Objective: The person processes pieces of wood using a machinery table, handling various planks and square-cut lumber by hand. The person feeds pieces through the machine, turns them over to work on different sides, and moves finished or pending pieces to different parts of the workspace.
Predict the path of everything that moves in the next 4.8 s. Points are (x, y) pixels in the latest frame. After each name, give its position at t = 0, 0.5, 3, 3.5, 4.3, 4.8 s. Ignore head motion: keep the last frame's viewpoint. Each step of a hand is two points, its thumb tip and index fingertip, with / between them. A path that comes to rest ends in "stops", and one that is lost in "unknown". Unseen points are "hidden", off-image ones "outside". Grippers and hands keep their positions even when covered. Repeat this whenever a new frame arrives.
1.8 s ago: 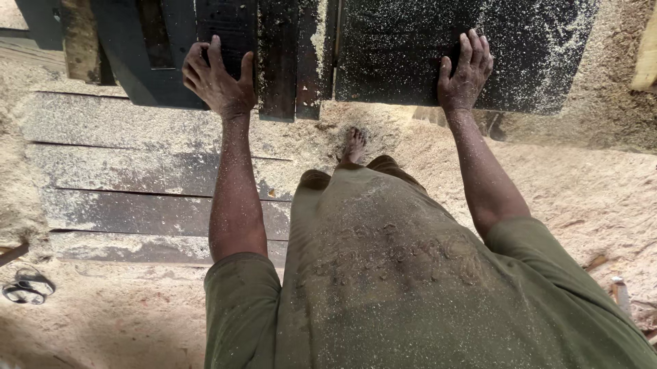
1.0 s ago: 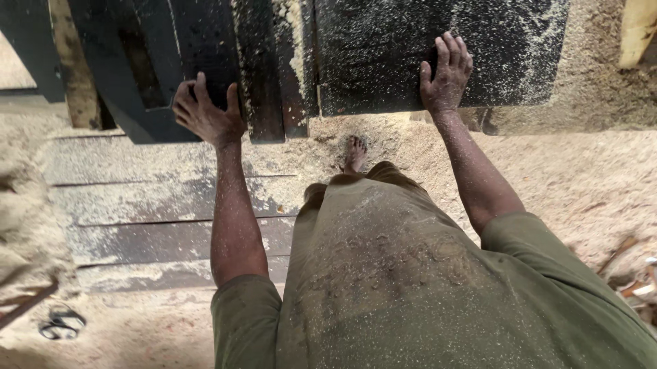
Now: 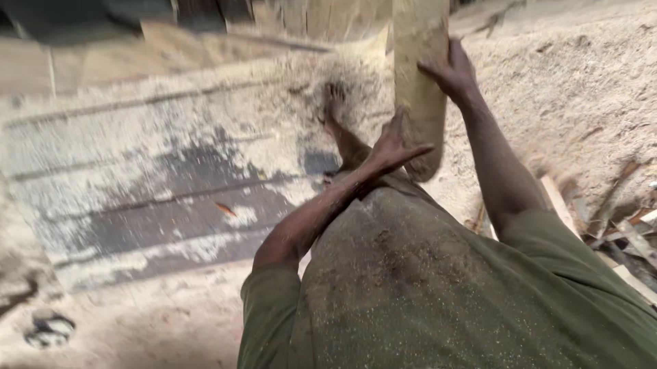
bark-edged wood slab: (421, 82) (329, 137) outside hidden hidden hidden
left hand: (432, 135)/(411, 100) (341, 211)/(317, 185) outside unknown
right hand: (412, 58)/(432, 32) (312, 82)/(330, 40) unknown

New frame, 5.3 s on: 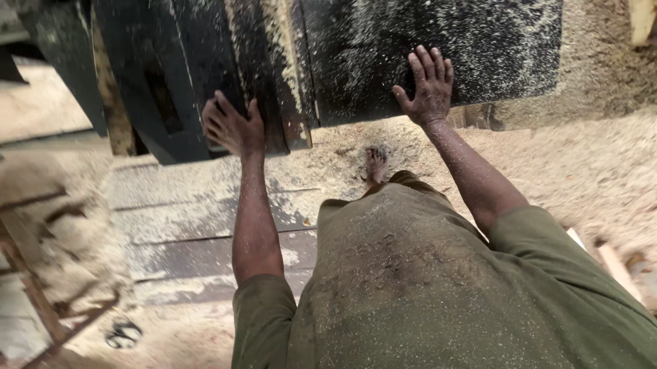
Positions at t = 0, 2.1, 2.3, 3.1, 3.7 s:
long plank with rounded bark end: hidden outside outside outside (209, 170)
left hand: (253, 94)/(211, 85) outside outside outside (214, 272)/(252, 240)
right hand: (390, 82)/(412, 47) (394, 97)/(452, 67) (394, 99)/(451, 68) (401, 99)/(459, 68) (243, 133)/(185, 98)

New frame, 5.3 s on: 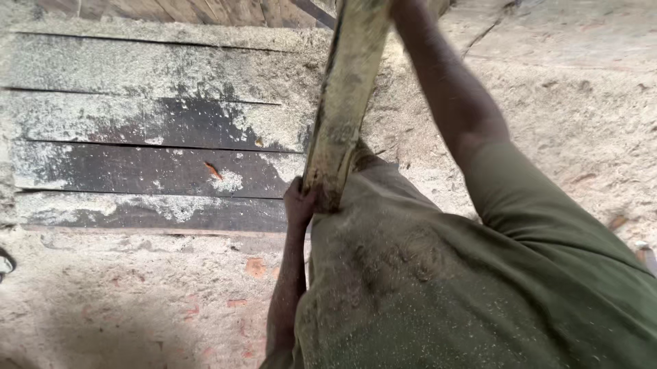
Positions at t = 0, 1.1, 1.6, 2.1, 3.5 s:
long plank with rounded bark end: (349, 92) outside outside hidden hidden
left hand: (320, 182)/(313, 186) outside/(302, 1) outside outside outside

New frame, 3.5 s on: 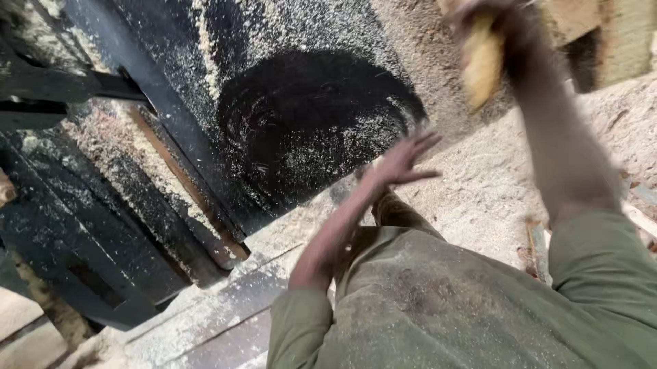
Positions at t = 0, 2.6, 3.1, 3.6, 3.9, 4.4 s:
left hand: (437, 166)/(431, 123) (285, 246)/(240, 242) (320, 292)/(309, 294) (337, 250)/(332, 249) (327, 258)/(316, 256) (332, 279)/(319, 273)

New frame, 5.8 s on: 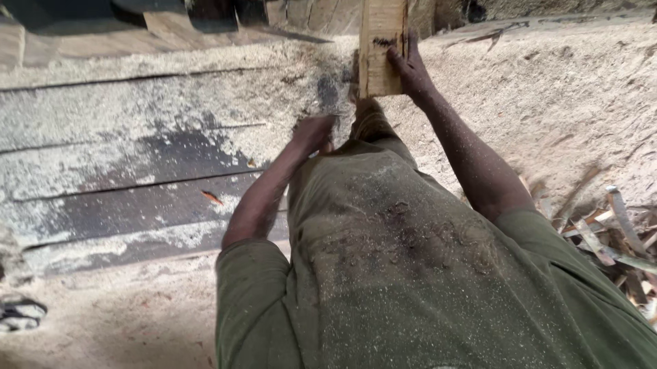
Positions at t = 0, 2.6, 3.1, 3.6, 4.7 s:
square-cut lumber piece: (383, 43) outside outside stops
left hand: (336, 115)/(333, 121) outside (278, 122)/(255, 106) (293, 149)/(269, 139) outside

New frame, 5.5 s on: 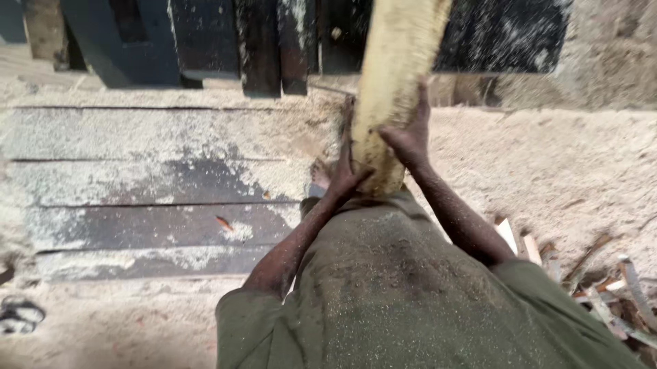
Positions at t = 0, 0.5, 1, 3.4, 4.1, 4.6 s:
thick yellowish rough timber: (395, 92) (340, 73) (337, 66) hidden outside outside
left hand: (375, 161)/(350, 125) (331, 118)/(314, 101) (322, 81)/(313, 71) outside outside outside
right hand: (376, 129)/(426, 81) (318, 67)/(366, 10) unknown

